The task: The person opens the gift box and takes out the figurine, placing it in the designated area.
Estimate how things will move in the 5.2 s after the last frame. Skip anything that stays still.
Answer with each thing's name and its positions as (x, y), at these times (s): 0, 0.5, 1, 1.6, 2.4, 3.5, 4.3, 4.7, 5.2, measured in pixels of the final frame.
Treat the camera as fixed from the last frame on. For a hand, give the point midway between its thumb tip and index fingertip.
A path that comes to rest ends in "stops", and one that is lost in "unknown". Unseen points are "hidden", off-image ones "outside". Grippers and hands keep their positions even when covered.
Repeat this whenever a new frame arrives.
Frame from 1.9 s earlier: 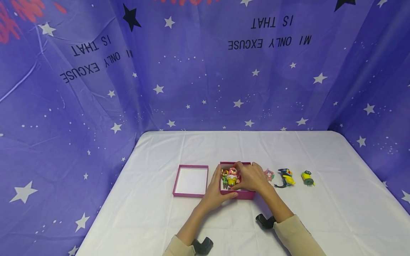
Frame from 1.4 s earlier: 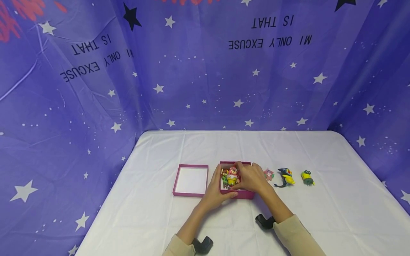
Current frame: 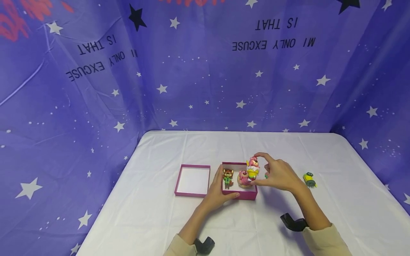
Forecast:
pink bear figurine in yellow outfit: (253, 169) (276, 191) (279, 204) (277, 205) (275, 202) stops
right hand: (252, 171) (275, 193) (279, 205) (277, 206) (278, 202) (234, 163) (224, 178) stops

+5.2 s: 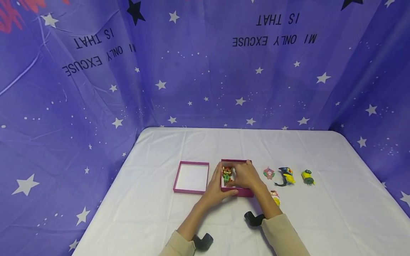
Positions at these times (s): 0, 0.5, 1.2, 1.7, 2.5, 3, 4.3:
fox figurine in green shirt: (227, 174) (227, 174) (244, 167) (282, 175) (294, 199) stops
right hand: (224, 177) (225, 178) (244, 169) (282, 178) (296, 201) (296, 202) (286, 181)

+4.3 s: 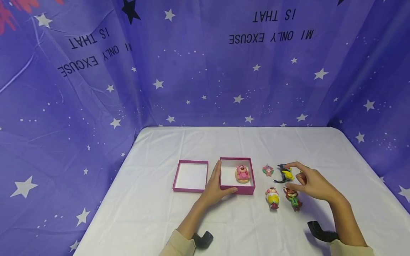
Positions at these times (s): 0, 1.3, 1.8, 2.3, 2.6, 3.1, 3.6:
pink bear figurine on round tan base: (243, 174) (243, 174) (243, 174) (245, 168) (258, 164) (303, 171) (322, 191)
right hand: (284, 178) (241, 173) (241, 174) (244, 170) (257, 166) (302, 172) (322, 193)

